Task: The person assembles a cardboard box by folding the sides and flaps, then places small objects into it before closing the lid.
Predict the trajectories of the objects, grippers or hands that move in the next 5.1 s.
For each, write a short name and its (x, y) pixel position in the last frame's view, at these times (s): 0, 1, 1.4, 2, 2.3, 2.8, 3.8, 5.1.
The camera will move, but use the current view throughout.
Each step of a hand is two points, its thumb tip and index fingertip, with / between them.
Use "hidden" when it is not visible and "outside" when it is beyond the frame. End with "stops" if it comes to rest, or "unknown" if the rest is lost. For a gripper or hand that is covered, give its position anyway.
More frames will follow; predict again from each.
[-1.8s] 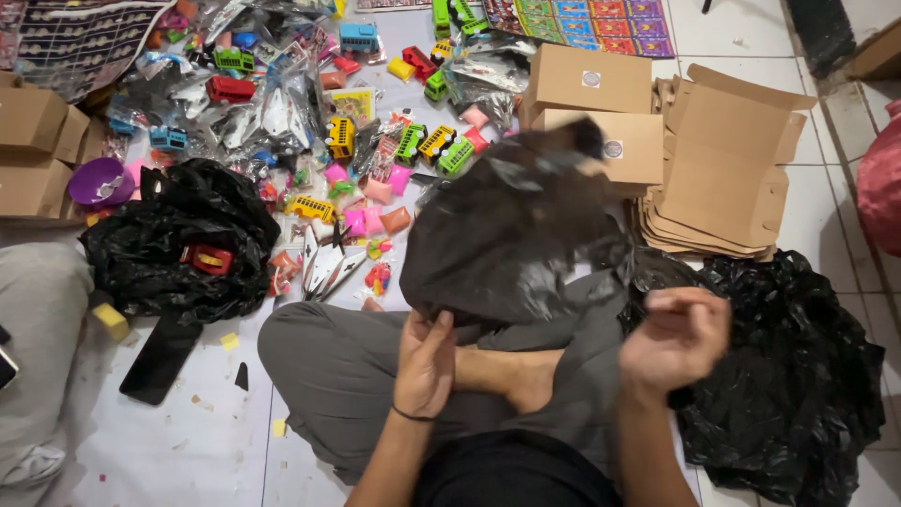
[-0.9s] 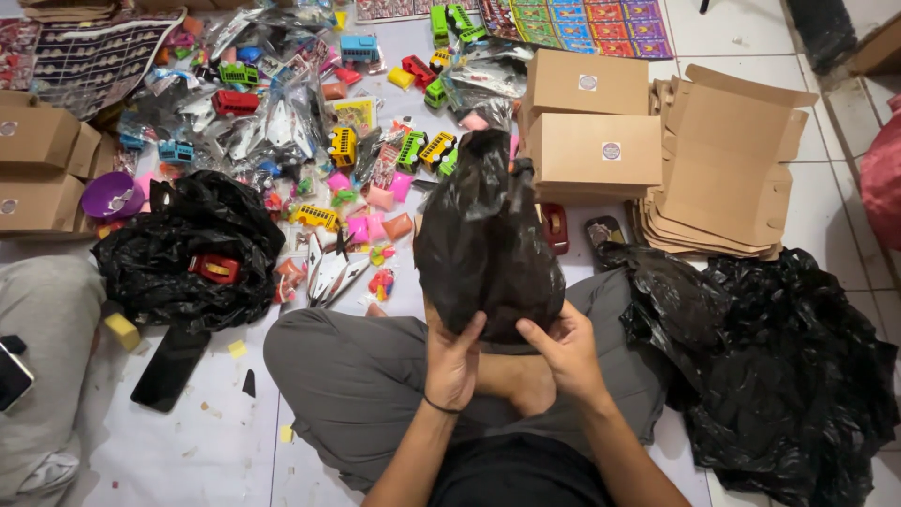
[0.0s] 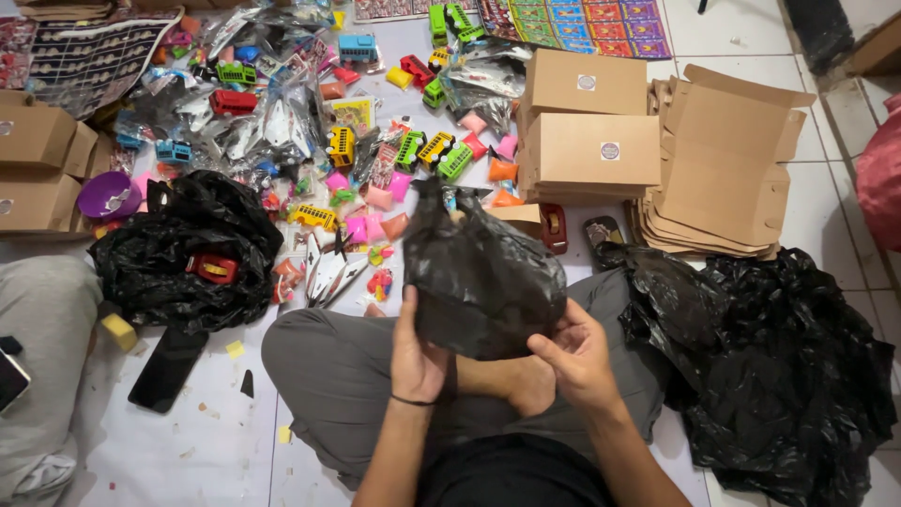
small black plastic bag: (483, 279) (490, 285) (487, 325) (458, 286) (481, 281) (488, 286) (487, 345) (507, 285)
left hand: (413, 288)/(426, 278) (512, 361)/(502, 357) (511, 378)/(496, 378) (504, 353)/(489, 327) (513, 362)/(487, 338) (474, 350)/(453, 291) (451, 312)/(446, 283) (510, 352)/(511, 333)
right hand: (532, 335)/(538, 296) (515, 353)/(512, 346) (515, 335)/(520, 324) (539, 330)/(542, 312) (506, 355)/(511, 327) (523, 349)/(523, 324) (536, 375)/(522, 350) (519, 344)/(525, 344)

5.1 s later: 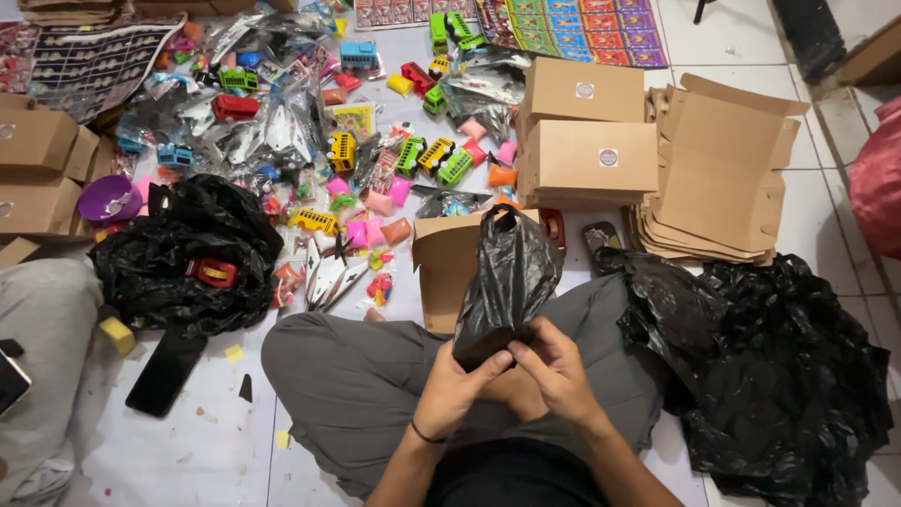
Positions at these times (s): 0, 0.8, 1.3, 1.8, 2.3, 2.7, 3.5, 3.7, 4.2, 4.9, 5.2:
small black plastic bag: (504, 286) (505, 278) (482, 294) (475, 343) (445, 305) (443, 304) (474, 303) (447, 293) (463, 287) (508, 348) (516, 302)
left hand: (507, 353)/(508, 334) (491, 360)/(481, 329) (507, 366)/(502, 344) (514, 396)/(509, 353) (496, 356)/(487, 326) (501, 355)/(491, 326) (516, 388)/(501, 337) (507, 363)/(478, 315) (511, 354)/(481, 303) (461, 300)/(455, 284) (446, 303)/(424, 266)
right hand: (515, 344)/(521, 344) (509, 342)/(510, 337) (499, 352)/(496, 323) (520, 320)/(535, 319) (500, 358)/(499, 322) (508, 345)/(506, 330) (531, 308)/(527, 287) (509, 366)/(497, 303) (498, 356)/(495, 332) (540, 415)/(538, 396) (544, 356)/(555, 337)

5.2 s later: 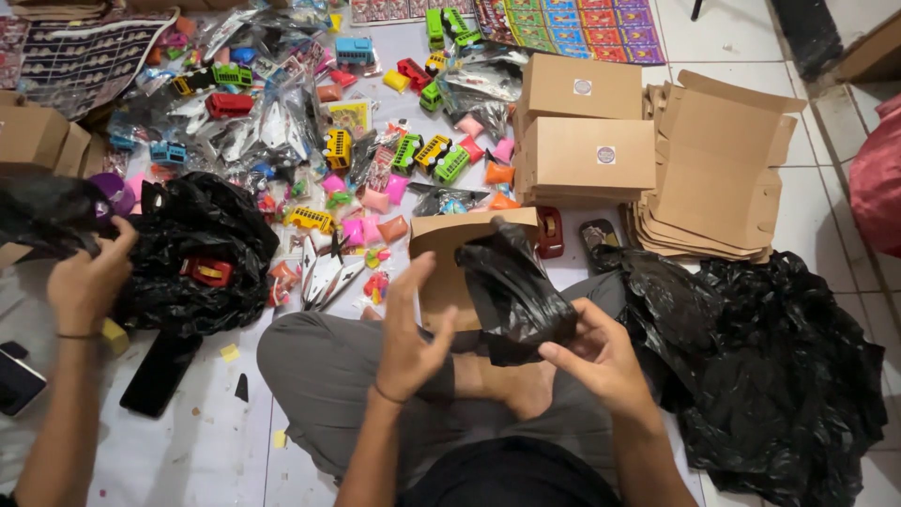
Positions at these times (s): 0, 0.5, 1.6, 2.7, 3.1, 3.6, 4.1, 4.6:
small black plastic bag: (514, 296) (517, 331) (516, 318) (506, 322) (505, 321) (498, 323) (503, 310) (516, 302)
left hand: (443, 298)/(421, 260) (527, 328)/(536, 298) (517, 334)/(507, 357) (508, 322)/(509, 336) (508, 320)/(514, 331) (494, 321)/(498, 327) (505, 318)/(499, 308) (477, 311)/(478, 312)
right hand: (541, 350)/(552, 331) (528, 351)/(538, 330) (533, 309)/(547, 305) (519, 324)/(518, 311) (530, 312)/(524, 299) (548, 318)/(521, 312) (519, 320)/(520, 296) (526, 303)/(534, 284)

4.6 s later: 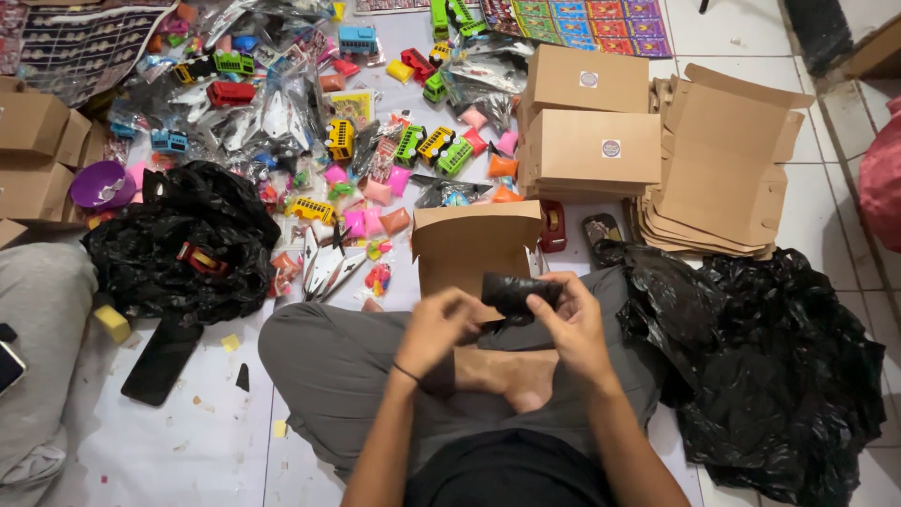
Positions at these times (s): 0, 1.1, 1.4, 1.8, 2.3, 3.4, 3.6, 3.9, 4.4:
small black plastic bag: (520, 296) (473, 293) (473, 289) (470, 277) stops
brown cardboard box with sticker: (476, 259) (474, 263) (467, 260) (472, 254) (458, 253) (455, 251) (458, 252) stops
small clear packet with round item: hidden hidden hidden hidden hidden (601, 214) (548, 240) (472, 254) (463, 251)
crumpled black plastic bag: (672, 296) (672, 296) (672, 296) (672, 296) (693, 296) (681, 308) stops
left hand: (479, 305)/(481, 306) (421, 248)/(425, 250) (419, 244)/(420, 242) (421, 241)/(419, 235) (409, 242)/(411, 236) (406, 243)/(407, 237) (409, 244)/(410, 237) stops
right hand: (530, 298)/(538, 279) (483, 290)/(489, 271) (486, 289)/(484, 275) (517, 264)/(510, 259) (632, 247)/(644, 251) (609, 217)/(610, 212) (557, 240)/(561, 238) (483, 257)/(486, 251) (533, 259)/(540, 238)

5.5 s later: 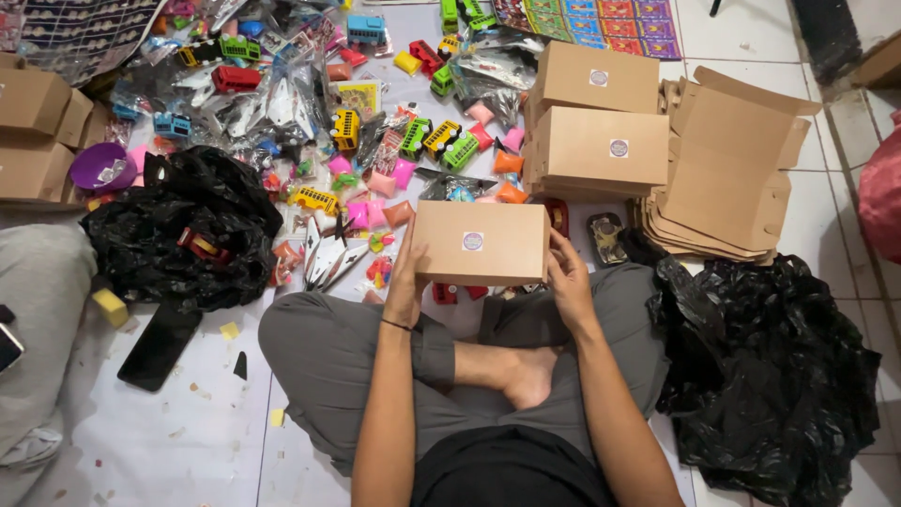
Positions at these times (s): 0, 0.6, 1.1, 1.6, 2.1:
left hand: (418, 242)/(409, 214) (440, 247)/(404, 207) (448, 251)/(408, 210) (470, 267)/(413, 208) (460, 257)/(412, 210)
right hand: (548, 253)/(550, 228) (561, 246)/(546, 235) (542, 255)/(544, 251) (549, 251)/(548, 250) (548, 257)/(546, 261)

